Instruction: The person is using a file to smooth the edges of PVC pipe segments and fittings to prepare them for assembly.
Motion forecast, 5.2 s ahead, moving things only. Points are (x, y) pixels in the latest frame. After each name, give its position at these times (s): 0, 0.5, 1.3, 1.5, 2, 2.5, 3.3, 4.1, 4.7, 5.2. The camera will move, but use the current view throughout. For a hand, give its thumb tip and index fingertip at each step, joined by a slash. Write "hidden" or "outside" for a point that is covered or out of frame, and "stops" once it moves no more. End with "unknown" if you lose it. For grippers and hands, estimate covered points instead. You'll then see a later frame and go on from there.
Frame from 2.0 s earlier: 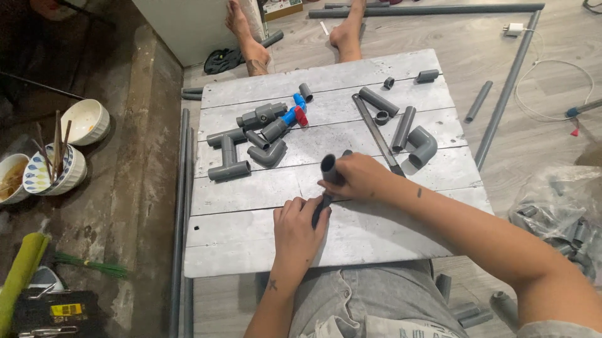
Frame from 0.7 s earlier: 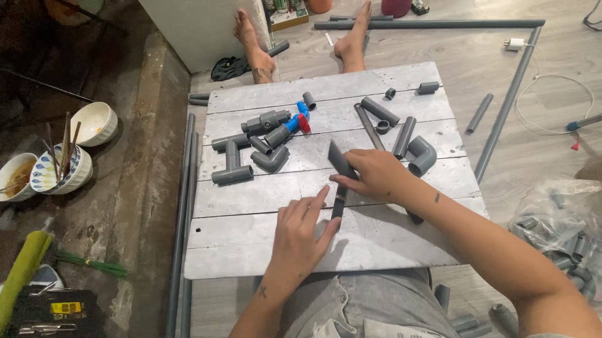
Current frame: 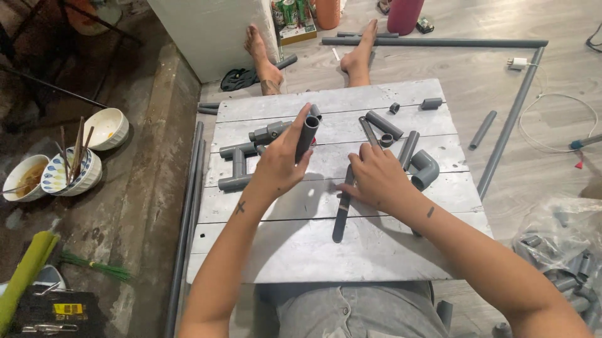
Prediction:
short gray PVC pipe segment: (306, 139) (307, 149) (311, 156) (306, 157) (303, 159) (307, 163) (290, 157) (299, 164) (307, 168) (292, 161)
flat black file: (344, 202) (341, 197) (339, 156) (333, 160) (329, 160) (328, 161) stops
left hand: (308, 153)/(308, 104) (314, 159)/(307, 118) (326, 156)/(324, 141) (325, 153)/(320, 165) (322, 160)/(315, 175) (327, 169)/(326, 164) (310, 159)/(315, 143) (327, 175)/(323, 175) (338, 178)/(332, 178) (315, 166)/(318, 158)
right hand: (341, 186)/(353, 156) (338, 179)/(343, 154) (338, 158)/(327, 138) (334, 163)/(321, 145) (338, 162)/(316, 145) (335, 166)/(314, 148) (340, 172)/(315, 152) (349, 182)/(318, 154) (347, 176)/(316, 152) (351, 177)/(319, 145)

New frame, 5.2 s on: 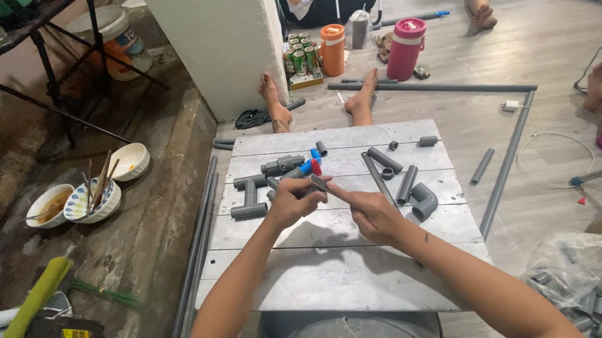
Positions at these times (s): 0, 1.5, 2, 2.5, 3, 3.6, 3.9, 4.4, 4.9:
short gray PVC pipe segment: (305, 191) (329, 203) (329, 205) (309, 191) (308, 192) (301, 194) (316, 206) (317, 205) (309, 191)
flat black file: (336, 193) (335, 195) (334, 195) (337, 193) (336, 195) (332, 200) (328, 202) (330, 200) (352, 180)
left hand: (325, 196)/(328, 188) (350, 214)/(348, 201) (351, 218)/(337, 219) (331, 199)/(333, 191) (330, 202)/(332, 191) (320, 203)/(322, 183) (339, 219)/(339, 203) (337, 216)/(337, 207) (314, 189)/(326, 171)
right hand: (358, 207)/(329, 177) (356, 206)/(327, 182) (356, 210)/(328, 184) (358, 210)/(330, 179) (357, 214)/(329, 183) (355, 216)/(324, 189) (349, 217)/(319, 191) (353, 215)/(322, 189) (366, 195)/(355, 161)

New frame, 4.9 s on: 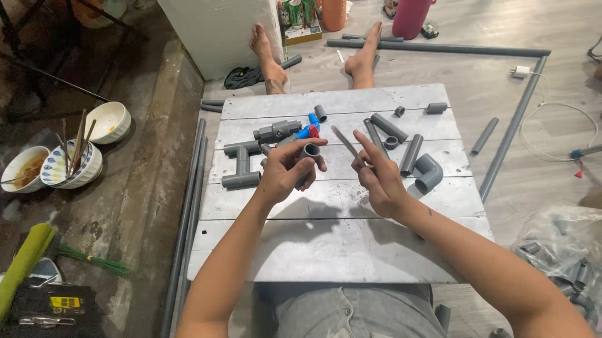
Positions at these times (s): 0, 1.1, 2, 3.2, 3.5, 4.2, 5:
short gray PVC pipe segment: (306, 163) (305, 168) (297, 160) (309, 168) (311, 171) (318, 178) (315, 175)
flat black file: (354, 152) (342, 151) (332, 164) (326, 166) stops
left hand: (311, 161)/(324, 142) (305, 142)/(313, 137) (313, 155)/(323, 150) (337, 175)/(333, 179) (337, 179)/(333, 181) (340, 186)/(337, 189) (341, 182)/(338, 179)
right hand: (368, 169)/(358, 130) (354, 165)/(341, 137) (348, 175)/(327, 151) (353, 183)/(327, 159) stops

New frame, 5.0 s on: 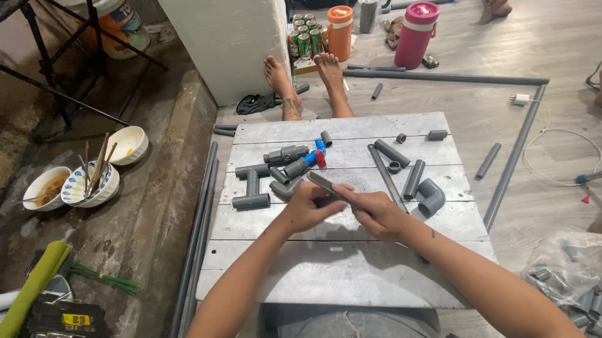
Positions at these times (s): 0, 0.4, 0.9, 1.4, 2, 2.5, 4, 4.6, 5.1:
short gray PVC pipe segment: (325, 199) (310, 187) (311, 189) (321, 197) (307, 186) (330, 203) (333, 201) (316, 186) (314, 188)
left hand: (349, 206)/(346, 203) (321, 180)/(330, 168) (330, 191)/(334, 191) (345, 204)/(341, 204) (326, 189)/(333, 181) (351, 212)/(342, 215) (355, 207)/(346, 210) (343, 191)/(340, 196) (337, 195)/(334, 200)

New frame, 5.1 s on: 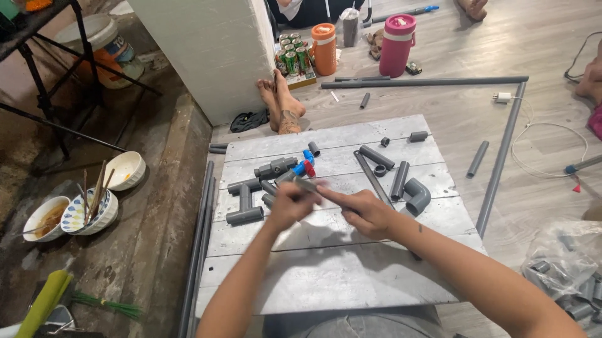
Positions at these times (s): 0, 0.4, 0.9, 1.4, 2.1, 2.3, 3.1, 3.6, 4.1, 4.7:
short gray PVC pipe segment: (299, 195) (308, 204) (306, 199) (303, 200) (293, 194) (287, 195) (295, 196) stops
flat black file: (325, 194) (323, 199) (326, 197) (323, 197) (325, 198) (321, 199) (341, 167) (347, 172) (348, 175) (335, 174)
left hand: (322, 201)/(320, 205) (331, 211)/(330, 204) (331, 207)/(330, 204) (327, 209)/(327, 204) (313, 195)/(319, 186) (308, 199)/(312, 185) (300, 186)/(307, 173) (304, 181)/(313, 177) (305, 176)/(304, 173) (301, 175)/(308, 175)
right hand: (347, 212)/(317, 184) (341, 215)/(312, 187) (348, 217)/(320, 187) (344, 216)/(316, 187) (342, 217)/(315, 187) (347, 216)/(315, 188) (353, 185)/(336, 161) (354, 176)/(337, 164) (346, 174)/(340, 165) (338, 189)/(332, 182)

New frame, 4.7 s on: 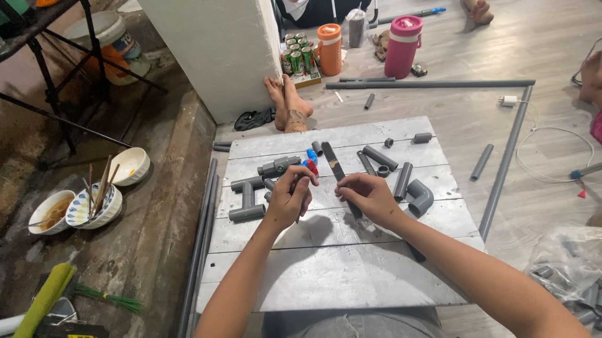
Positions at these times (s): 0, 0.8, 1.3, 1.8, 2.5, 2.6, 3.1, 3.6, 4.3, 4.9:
flat black file: (340, 177) (330, 194) (326, 197) (319, 186) (327, 192) (329, 192) (325, 195) (325, 194) (329, 195) (321, 194)
left hand: (306, 176)/(313, 176) (319, 192)/(324, 182) (328, 205)/(329, 204) (294, 173)/(304, 167) (323, 191)/(327, 190) (309, 182)/(315, 174) (316, 191)/(319, 194) (324, 196)/(323, 201) (309, 189)/(314, 178) (309, 188)/(315, 180)
right hand: (342, 191)/(336, 184) (337, 202)/(319, 183) (336, 205)/(318, 184) (342, 204)/(322, 184) (340, 202)/(319, 182) (342, 203)/(321, 181) (341, 202)/(316, 181) (342, 202)/(317, 183) (340, 202)/(318, 185) (336, 207)/(314, 186)

